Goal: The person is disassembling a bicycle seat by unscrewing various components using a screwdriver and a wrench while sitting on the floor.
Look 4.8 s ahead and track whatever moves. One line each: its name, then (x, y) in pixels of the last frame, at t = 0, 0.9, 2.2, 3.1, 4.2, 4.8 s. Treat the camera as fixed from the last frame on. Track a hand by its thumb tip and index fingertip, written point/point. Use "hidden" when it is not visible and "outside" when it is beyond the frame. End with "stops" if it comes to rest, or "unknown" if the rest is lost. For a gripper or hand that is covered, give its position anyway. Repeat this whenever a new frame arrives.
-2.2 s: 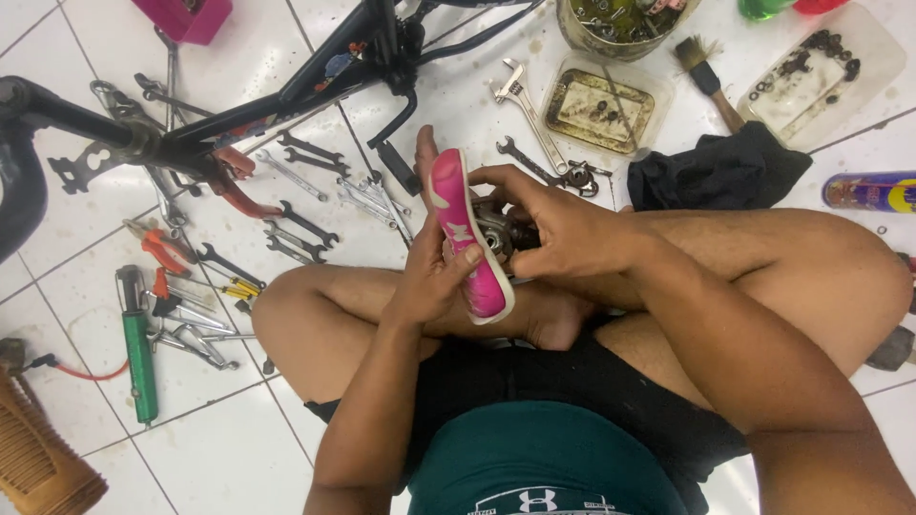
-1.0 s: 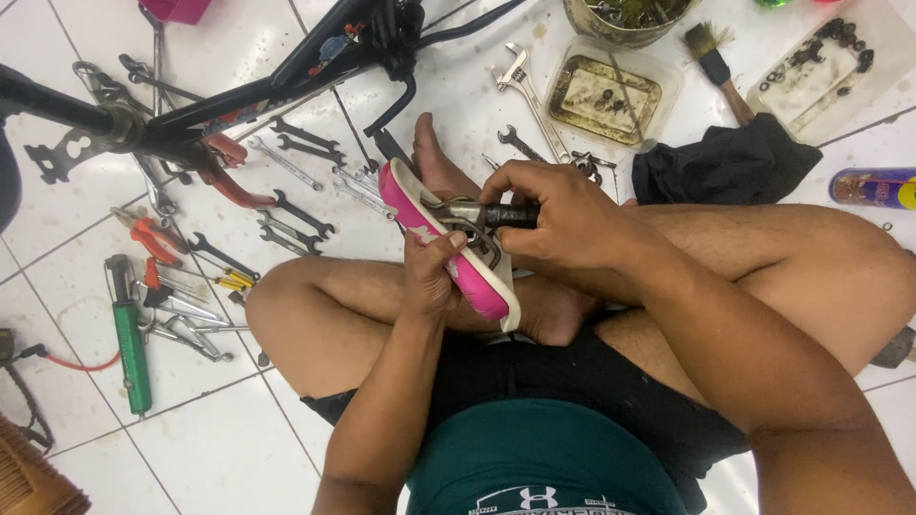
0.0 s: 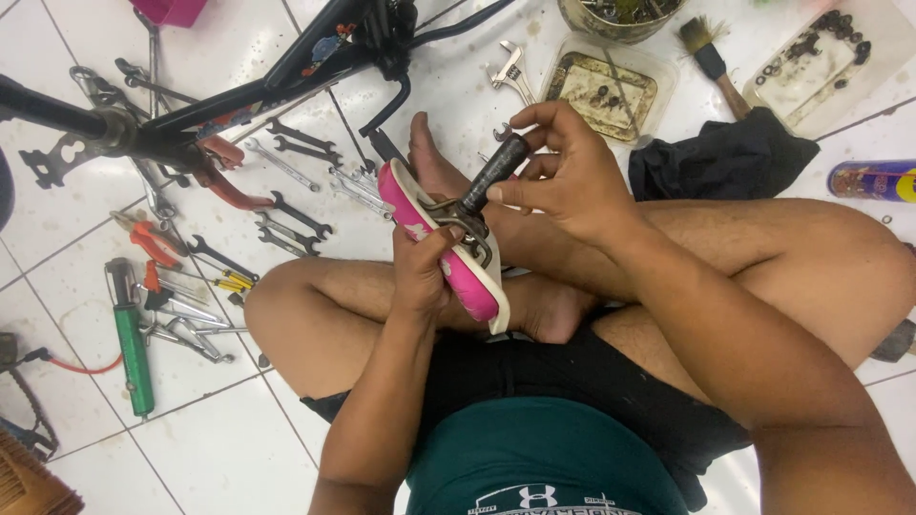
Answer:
pink and white bicycle saddle: (442, 246) (434, 244) (446, 237) (451, 251) (462, 223) (462, 223)
black seat post with metal clamp: (492, 175) (490, 181) (488, 182) (504, 144) (505, 161) (422, 207)
left hand: (462, 239)/(447, 207) (452, 233)/(438, 208) (456, 226)/(463, 212) (452, 220)/(447, 199) (472, 187)/(454, 148) (360, 187)/(395, 187)
right hand: (494, 198)/(510, 130) (475, 199)/(473, 201) (511, 157)/(508, 127) (543, 128)/(540, 114) (545, 149)/(526, 138) (587, 164)/(599, 161)

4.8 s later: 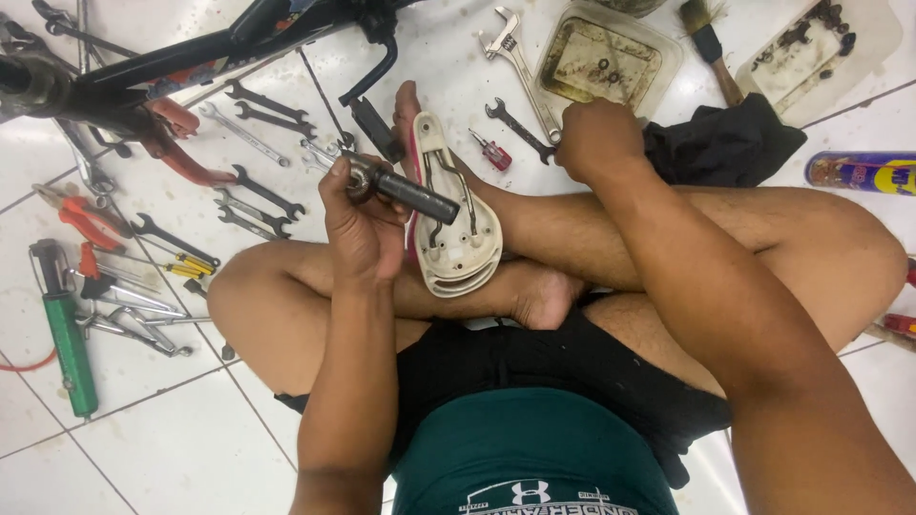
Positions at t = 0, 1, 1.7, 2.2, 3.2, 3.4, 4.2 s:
black seat post with metal clamp: (402, 190) (473, 212) (460, 221) (453, 225) (427, 225) (426, 224) (438, 229)
small metal clamp plate: hidden (509, 174) (485, 181) (476, 181) (441, 218) (440, 217) (450, 225)
left hand: (332, 167)/(371, 168) (497, 191)/(472, 161) (484, 191)/(454, 172) (476, 191)/(446, 176) (458, 214)/(432, 193) (457, 216)/(434, 195) (473, 220)/(450, 201)
right hand: (569, 147)/(581, 144) (522, 172)/(506, 146) (573, 137)/(578, 145) (567, 144)/(576, 153) (462, 195)/(454, 190) stops

